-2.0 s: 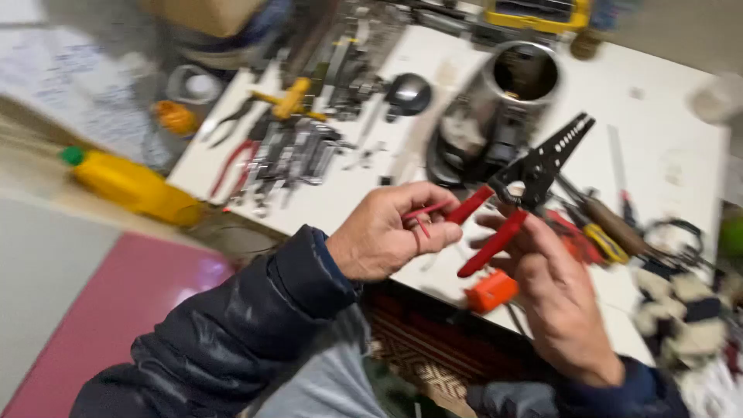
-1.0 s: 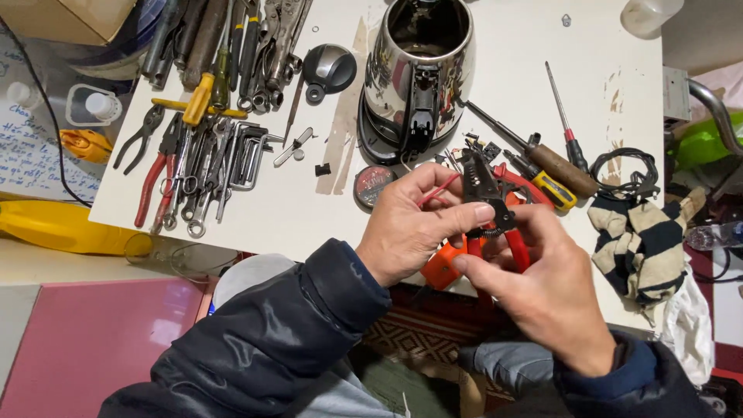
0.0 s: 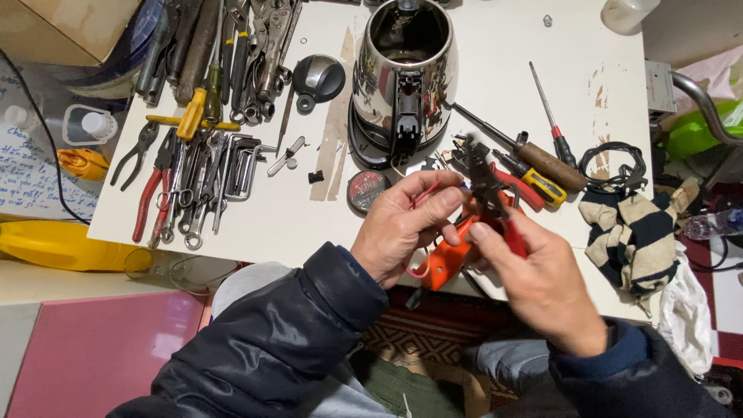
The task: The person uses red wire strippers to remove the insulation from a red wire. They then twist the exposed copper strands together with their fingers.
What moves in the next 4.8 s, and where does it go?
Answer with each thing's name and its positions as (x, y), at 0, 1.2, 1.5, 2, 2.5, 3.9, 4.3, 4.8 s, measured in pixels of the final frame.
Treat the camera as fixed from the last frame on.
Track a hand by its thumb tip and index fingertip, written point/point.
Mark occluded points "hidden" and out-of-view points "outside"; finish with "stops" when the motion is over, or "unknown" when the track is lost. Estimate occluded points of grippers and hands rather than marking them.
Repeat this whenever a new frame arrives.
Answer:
red-handled wire strippers: (492, 207) (489, 210) (502, 217) (490, 225) stops
short red wire: (423, 202) (441, 223) (445, 243) (433, 232) (438, 235) (436, 238) stops
left hand: (455, 199)/(458, 182) (470, 218)/(474, 200) (453, 193)/(459, 194) (439, 192)/(447, 186) (442, 198)/(450, 195) (446, 201)/(448, 197) stops
right hand: (476, 233)/(459, 208) (472, 246)/(501, 210) (466, 241)/(478, 199) (485, 253)/(491, 194) (485, 253)/(498, 192) (494, 259)/(502, 205) (491, 260)/(507, 199) (489, 261)/(506, 200)

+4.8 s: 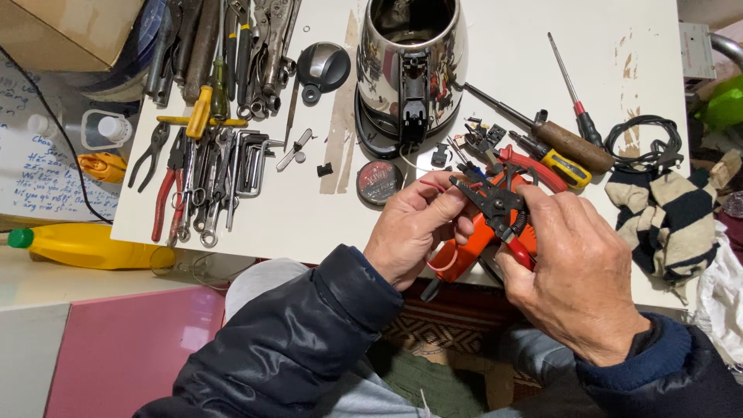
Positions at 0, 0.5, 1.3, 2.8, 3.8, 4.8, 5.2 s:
short red wire: (453, 232) (450, 233) (428, 212) (451, 226) (440, 211) (431, 207) (427, 215)
right hand: (504, 252)/(521, 187) (512, 257)/(521, 206) (515, 260)/(510, 229) (502, 260)/(482, 224) (516, 258)/(513, 194) stops

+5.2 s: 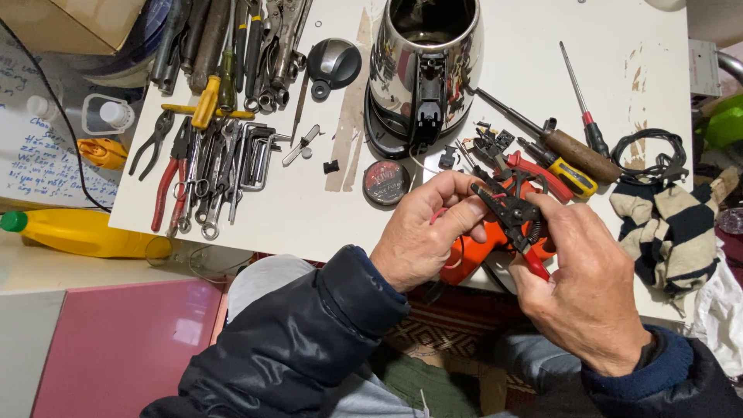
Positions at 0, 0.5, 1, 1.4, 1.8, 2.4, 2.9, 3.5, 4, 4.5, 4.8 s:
red-handled wire strippers: (521, 231) (521, 230) (525, 233) (526, 239) (534, 238) (540, 227) (536, 229) (538, 232) (536, 231) (530, 238) (534, 245)
short red wire: (437, 216) (440, 215) (449, 218) (454, 225) (461, 220) (471, 204) (440, 219) (505, 189) (453, 218) (461, 218) (467, 215)
left hand: (480, 203)/(486, 198) (482, 204)/(485, 196) (478, 207)/(488, 210) (500, 225)/(478, 229) (516, 220)/(498, 224) (525, 203)/(515, 200) (497, 187)/(506, 198) (498, 186)/(511, 199) (499, 197)/(500, 202) (505, 214)/(479, 223) (525, 229)/(482, 231)
right hand: (525, 260)/(526, 195) (526, 262)/(525, 201) (530, 263)/(533, 214) (526, 268)/(524, 220) (523, 263)/(526, 213) (528, 255)/(528, 199) (512, 264)/(487, 235) (515, 278)/(513, 276) (529, 263)/(513, 220) (526, 273)/(512, 226) (519, 272)/(501, 239)

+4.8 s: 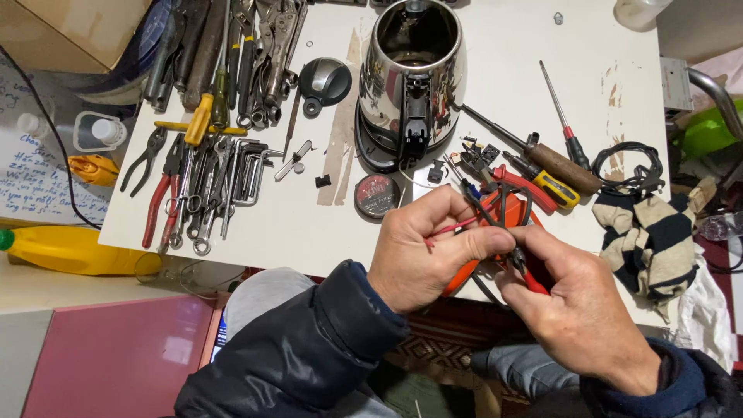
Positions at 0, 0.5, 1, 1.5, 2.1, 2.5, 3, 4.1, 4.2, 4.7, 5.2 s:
red-handled wire strippers: (518, 255) (519, 249) (515, 239) (512, 235) (516, 234) (516, 238) (517, 235) (523, 240) (522, 240) (522, 244) (523, 248)
short red wire: (452, 228) (458, 218) (452, 212) (447, 209) (428, 225) (434, 224) (438, 223) (434, 229) (434, 230) (461, 222) (461, 221)
left hand: (507, 240)/(467, 243) (512, 218)/(473, 234) (507, 209)/(468, 227) (505, 202)/(459, 227) (458, 194)/(466, 202) (468, 195)/(476, 200) (470, 203)/(480, 205) (477, 205)/(486, 203) (478, 206)/(486, 204) (483, 224)/(476, 231) (514, 228)/(472, 237)
right hand: (504, 282)/(487, 250) (508, 274)/(487, 239) (503, 268)/(492, 215) (493, 267)/(487, 249) (498, 273)/(484, 257) (492, 267)/(469, 235) (524, 266)/(517, 201) (519, 267)/(536, 224) (518, 267)/(539, 234) (528, 278)/(543, 252) (515, 282)/(527, 261)

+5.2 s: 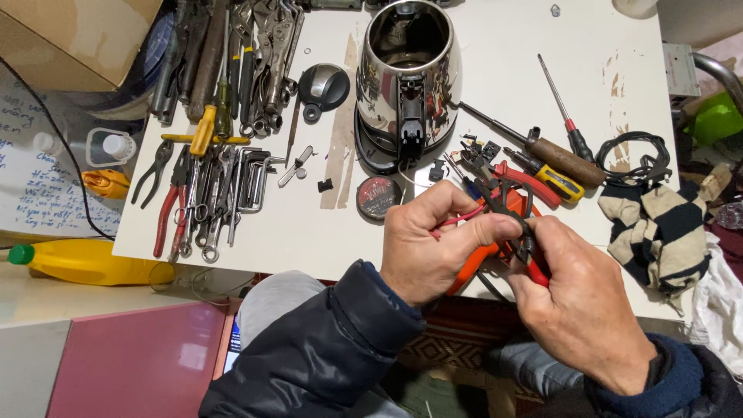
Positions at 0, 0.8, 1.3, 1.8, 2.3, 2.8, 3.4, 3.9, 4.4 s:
short red wire: (457, 219) (465, 213) (452, 212) (451, 254) (452, 257) (457, 268) (459, 260) (454, 228) (457, 223)
left hand: (511, 224)/(469, 235) (516, 209)/(472, 235) (502, 202)/(474, 224) (473, 191)/(482, 207) (476, 191)/(486, 209) (476, 203)/(488, 223) (475, 204)/(482, 222) (503, 224)/(468, 235) (518, 216)/(478, 238)
right hand: (518, 279)/(529, 256) (518, 267)/(516, 219) (498, 262)/(490, 244) (501, 274)/(470, 250) (500, 279)/(520, 284) (496, 270)/(487, 243) (518, 270)/(521, 239) (511, 274)/(505, 255) (514, 274)/(498, 229)

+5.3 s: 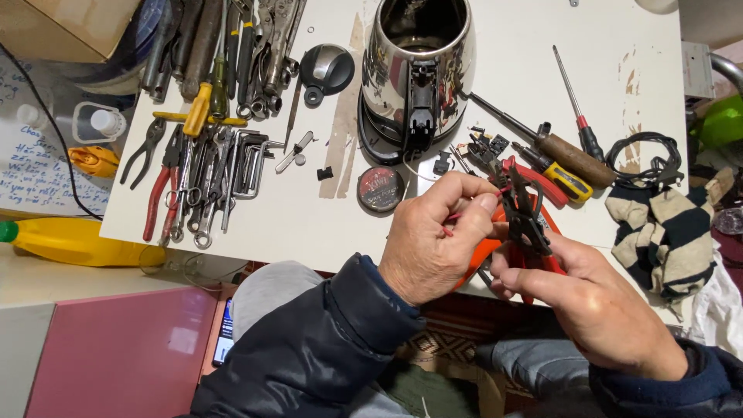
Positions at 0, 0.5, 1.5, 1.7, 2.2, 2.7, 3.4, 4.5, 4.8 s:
short red wire: (454, 218) (454, 222) (473, 211) (476, 218) (474, 221) (437, 203) (454, 195) (443, 210) (447, 238)
left hand: (488, 201)/(497, 205) (494, 205)/(493, 217) (485, 207)/(487, 217) (514, 241)/(488, 226) (534, 224)/(493, 238) (480, 185)/(487, 185) (471, 186)/(485, 176) (474, 191)/(484, 185) (470, 182)/(486, 194)
right hand: (503, 270)/(510, 286) (508, 274)/(488, 245) (535, 283)/(539, 252) (528, 280)/(530, 256) (523, 277)/(507, 235) (518, 266)/(517, 268) (516, 262)/(478, 248) (522, 281)/(489, 289) (529, 268)/(495, 273)

